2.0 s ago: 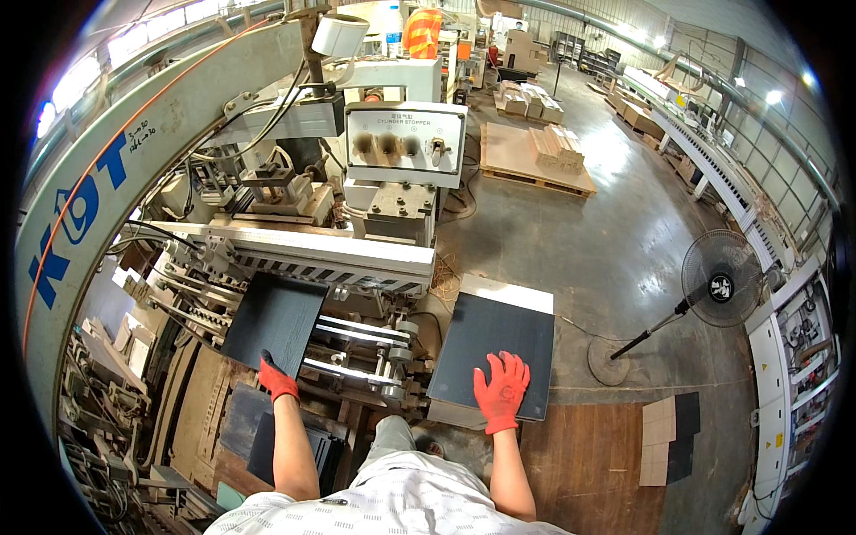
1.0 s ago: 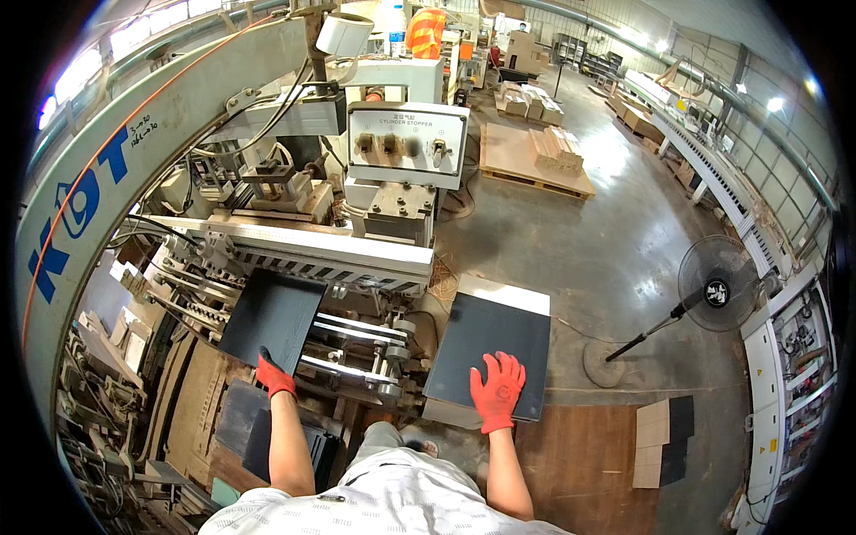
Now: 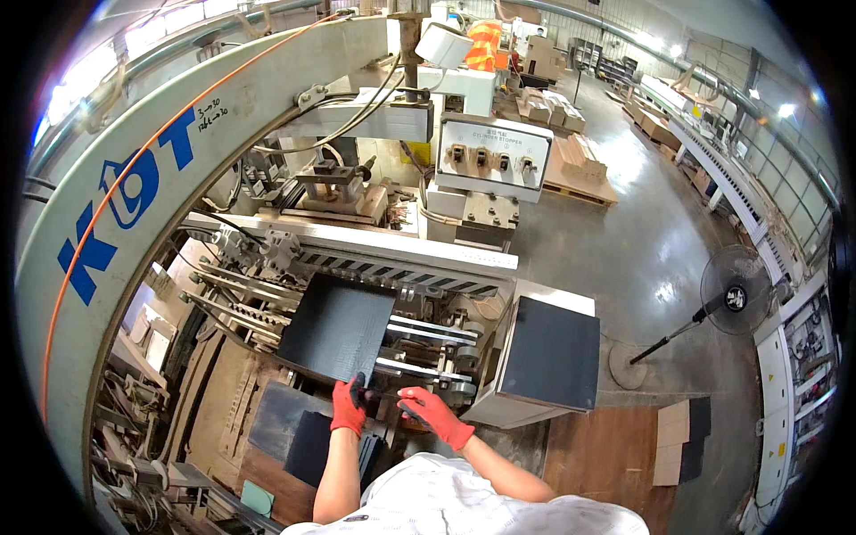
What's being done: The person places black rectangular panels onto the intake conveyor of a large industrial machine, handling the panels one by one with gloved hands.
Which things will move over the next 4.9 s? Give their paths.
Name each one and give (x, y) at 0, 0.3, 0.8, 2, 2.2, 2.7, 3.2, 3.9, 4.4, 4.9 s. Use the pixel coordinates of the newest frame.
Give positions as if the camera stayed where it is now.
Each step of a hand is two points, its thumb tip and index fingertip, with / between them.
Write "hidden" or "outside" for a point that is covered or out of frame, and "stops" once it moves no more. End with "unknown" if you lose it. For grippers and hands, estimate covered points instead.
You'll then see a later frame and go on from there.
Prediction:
black rectangular panel: (336, 329) (367, 364) (384, 369) (408, 375) (420, 376) (531, 380) (553, 369) (555, 353) (549, 350) (549, 350)
left hand: (367, 389)/(364, 382) (400, 430)/(400, 422) (326, 403)/(328, 396) (380, 414)/(387, 413) (394, 436)/(397, 420) (405, 389)/(408, 374) (411, 380)/(408, 357) stops
right hand: (409, 402)/(403, 395) (413, 409)/(415, 413) (439, 403)/(434, 402) (457, 424)/(448, 401) (455, 435)/(436, 412) (520, 438)/(524, 420) (555, 408)/(568, 408) (546, 387)/(580, 403) (413, 378)/(415, 364) (414, 378)/(425, 374)

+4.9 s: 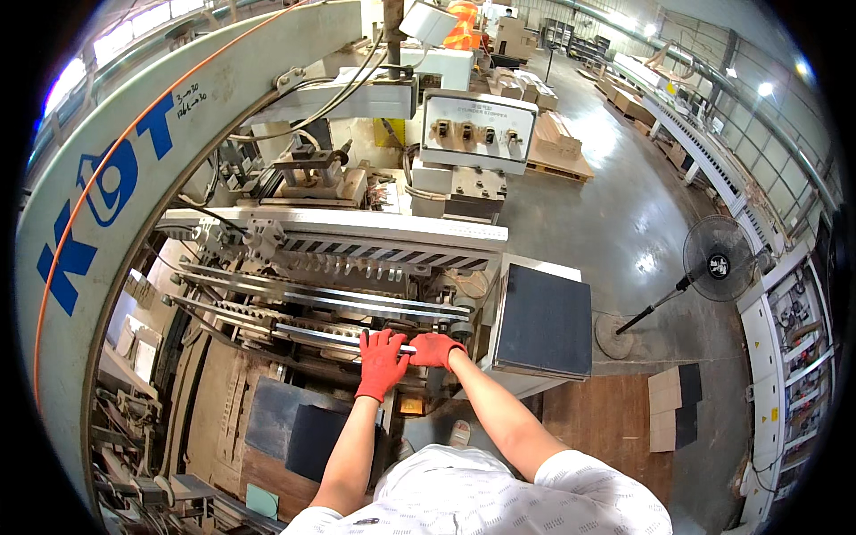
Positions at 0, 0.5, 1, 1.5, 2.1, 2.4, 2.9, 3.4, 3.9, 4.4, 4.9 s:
black rectangular panel: (320, 441) (320, 441) (320, 441) (321, 445) (326, 453) (318, 452) (323, 361) (326, 309) (331, 307) (326, 317) (318, 323)
left hand: (406, 357)/(403, 337) (407, 364)/(399, 341) (363, 451)/(339, 459) (362, 454)/(348, 484) (365, 473)/(361, 479) (354, 484)/(350, 487) (335, 415)/(338, 409) (336, 343)/(346, 359) (343, 353)/(356, 360) (345, 350)/(353, 359) (353, 462)/(363, 464)
right hand: (408, 360)/(417, 355) (408, 368)/(416, 359) (422, 350)/(433, 352) (426, 352)/(435, 351) (428, 352)/(437, 353) (422, 355)/(432, 353) (419, 348)/(416, 339) (361, 327)/(376, 328) (356, 325)/(371, 328) (355, 325)/(370, 328) (367, 314)/(385, 321)

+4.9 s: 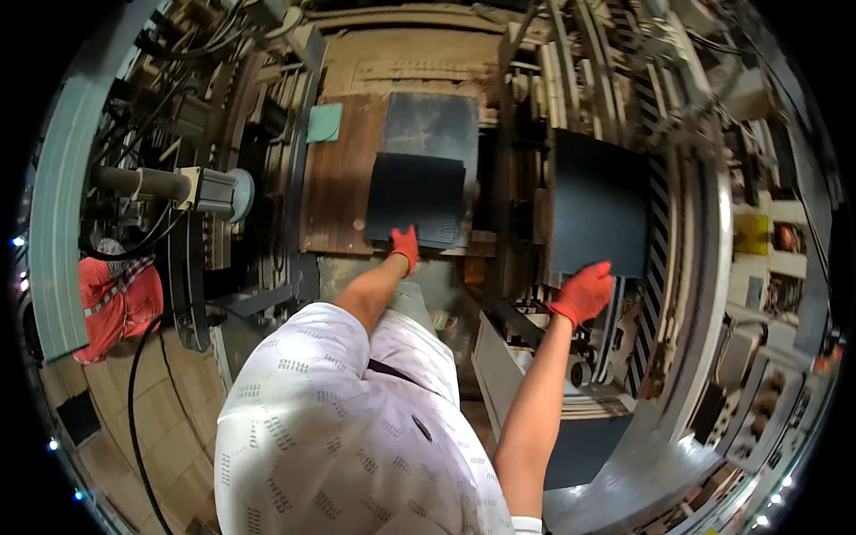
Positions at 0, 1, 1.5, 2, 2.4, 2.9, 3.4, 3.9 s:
black rectangular panel: (601, 207) (611, 218) (620, 226) (606, 215) (593, 227) (573, 385) (534, 475) (567, 463)
black rectangular panel: (416, 199) (416, 203) (426, 233) (412, 220) (430, 204) (587, 226) (609, 215) (604, 201)
left hand: (408, 225)/(405, 233) (391, 227)/(367, 224) (395, 273)/(394, 274) (373, 230)/(371, 243) (371, 208)/(376, 210) (531, 217)/(533, 215) (563, 200)/(559, 202) (564, 185)/(552, 183)
right hand: (605, 262)/(594, 279) (614, 281)/(605, 291) (618, 287)/(606, 300) (583, 297)/(586, 303) (531, 311)/(571, 285) (503, 452)/(524, 436) (446, 485)/(462, 492) (515, 488)/(528, 486)

